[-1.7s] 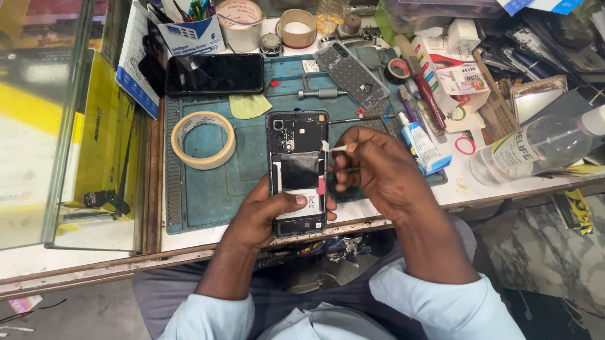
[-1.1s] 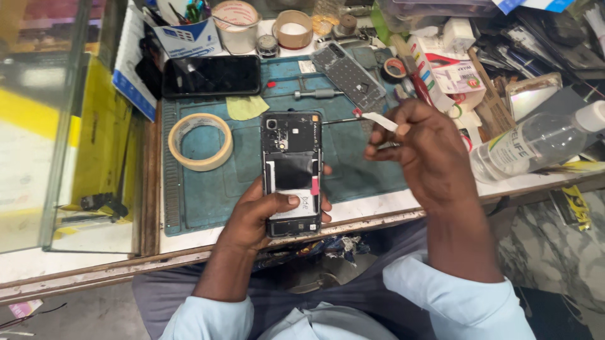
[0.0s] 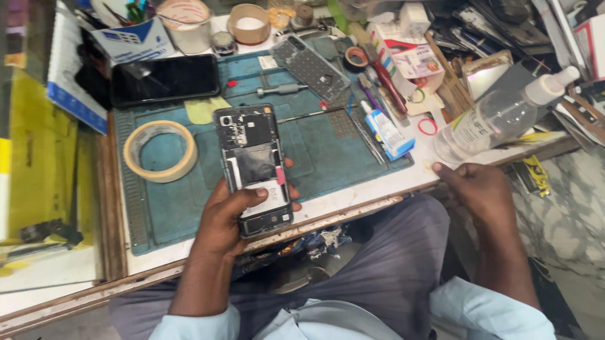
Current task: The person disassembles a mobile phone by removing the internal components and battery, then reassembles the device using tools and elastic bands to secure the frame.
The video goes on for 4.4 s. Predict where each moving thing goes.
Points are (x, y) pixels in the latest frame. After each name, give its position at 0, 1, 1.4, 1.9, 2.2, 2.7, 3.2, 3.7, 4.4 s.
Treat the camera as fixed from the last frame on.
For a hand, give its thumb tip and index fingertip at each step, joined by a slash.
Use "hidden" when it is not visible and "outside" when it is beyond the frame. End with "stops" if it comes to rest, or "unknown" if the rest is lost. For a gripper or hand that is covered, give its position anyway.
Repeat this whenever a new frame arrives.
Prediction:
black phone with back cover removed: (254, 170) (266, 169) (240, 167) (229, 167) (230, 167) (233, 168) (230, 168) (232, 169) (246, 176)
red rubber band: hidden hidden hidden hidden hidden (419, 86) (334, 138) (330, 142) (341, 131)
red rubber band: hidden hidden hidden hidden hidden (415, 87) (323, 145) stops
left hand: (262, 195)/(277, 159) (229, 190)/(280, 128) (231, 148)/(253, 122) (222, 146)/(244, 121) (225, 145)/(247, 122) (230, 147)/(250, 124) (226, 147)/(249, 124) (228, 146)/(250, 125) (241, 155)/(269, 136)
right hand: (438, 170)/(452, 191) (305, 200)/(294, 196) (365, 139)/(361, 135) (422, 106)/(418, 98) (414, 108)/(413, 96) (434, 87)/(441, 78) (354, 133)/(343, 127) (341, 155)/(335, 145) (338, 125)/(342, 124)

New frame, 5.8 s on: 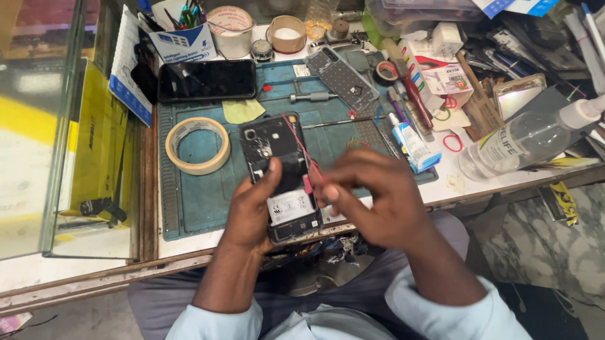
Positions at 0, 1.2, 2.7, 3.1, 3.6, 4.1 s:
black phone with back cover removed: (281, 178) (289, 192) (309, 217) (300, 203) (336, 204) (316, 194)
red rubber band: (301, 144) (328, 162) (347, 177) (331, 158) (362, 195) (339, 173)
left hand: (272, 158)/(304, 164) (288, 173)/(319, 183) (311, 197)/(334, 213) (303, 199)/(329, 178) (329, 220)/(346, 179) (330, 192)/(337, 203)
right hand: (327, 189)/(316, 179) (355, 199)/(351, 203) (460, 178)/(437, 203) (513, 144)/(413, 122) (387, 264)/(338, 174) (389, 202)/(400, 201)

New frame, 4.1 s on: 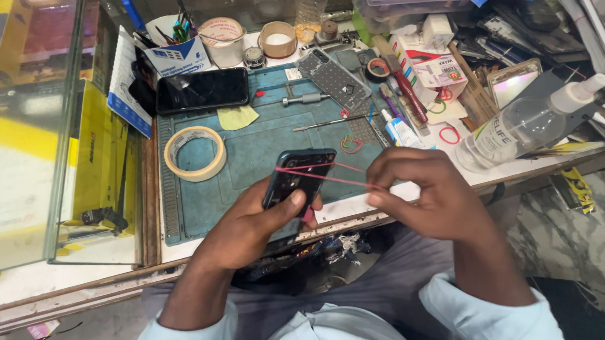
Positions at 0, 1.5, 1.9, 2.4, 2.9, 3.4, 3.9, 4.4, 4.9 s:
black phone with back cover removed: (295, 194) (303, 182) (304, 180) (303, 178) (289, 156) (312, 125) (307, 126) (309, 129) (317, 149)
red rubber band: (317, 172) (337, 170) (335, 165) (336, 159) (284, 109) (277, 91) (276, 93) (278, 95) hidden
left hand: (305, 190)/(318, 201) (302, 203)/(315, 141) (302, 200)/(312, 139) (305, 194)/(308, 136) (279, 123)/(283, 113) (276, 133)/(269, 116) (280, 135)/(273, 119) (273, 134)/(274, 120) (307, 198)/(314, 101)
right hand: (365, 198)/(377, 196) (347, 208)/(352, 193) (352, 197)/(365, 182) (359, 190)/(365, 176) (288, 219)/(300, 154) (335, 158)/(329, 144) (342, 158)/(328, 143) (344, 160)/(331, 147) (355, 157)/(340, 150)

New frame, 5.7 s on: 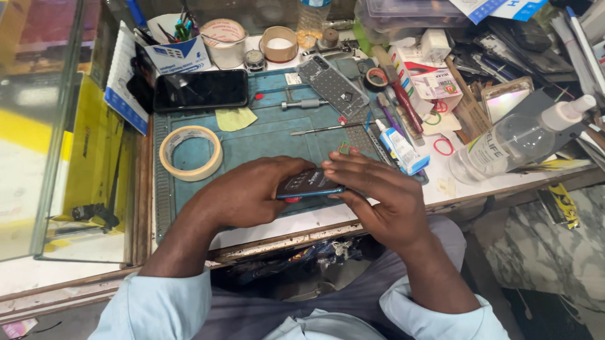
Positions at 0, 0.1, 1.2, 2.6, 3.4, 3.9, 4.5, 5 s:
black phone with back cover removed: (304, 183) (301, 184) (302, 195) (305, 167) (285, 169) (252, 165) (274, 185) (285, 189)
red rubber band: hidden hidden hidden hidden hidden (270, 212) (281, 233) (275, 233)
red rubber band: (348, 149) (348, 149) (348, 149) (348, 149) (348, 149) (351, 141) (308, 142) (331, 135)
left hand: (286, 207)/(311, 168) (284, 209)/(309, 170) (283, 215)/(317, 181) (311, 202)/(308, 126) (302, 181)/(306, 121) (260, 149)/(286, 104) (280, 173)/(308, 151) (306, 186)/(310, 168)
right hand: (339, 192)/(328, 170) (336, 195)/(327, 173) (327, 206)/(330, 187) (342, 197)/(345, 169) (345, 180)/(335, 159) (357, 137)/(358, 134) (316, 139)/(317, 134) (381, 125)/(360, 88)

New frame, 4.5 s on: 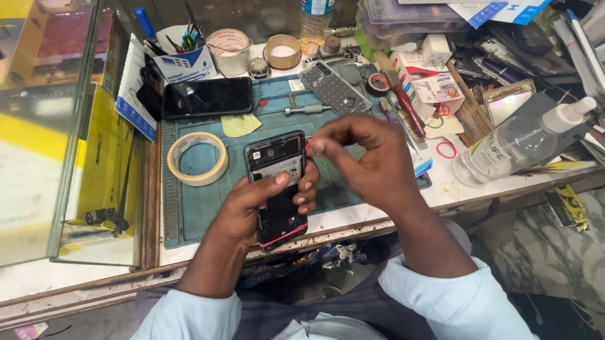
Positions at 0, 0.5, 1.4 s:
black phone with back cover removed: (277, 189) (288, 192) (264, 177)
red rubber band: (285, 235) (278, 235) (281, 215)
red rubber band: (310, 147) (331, 140) (339, 168)
left hand: (282, 177)/(310, 156) (308, 190)/(312, 172) (290, 197)/(280, 134)
right hand: (317, 144)/(319, 139) (380, 130)/(358, 95) (560, 137)/(383, 100)

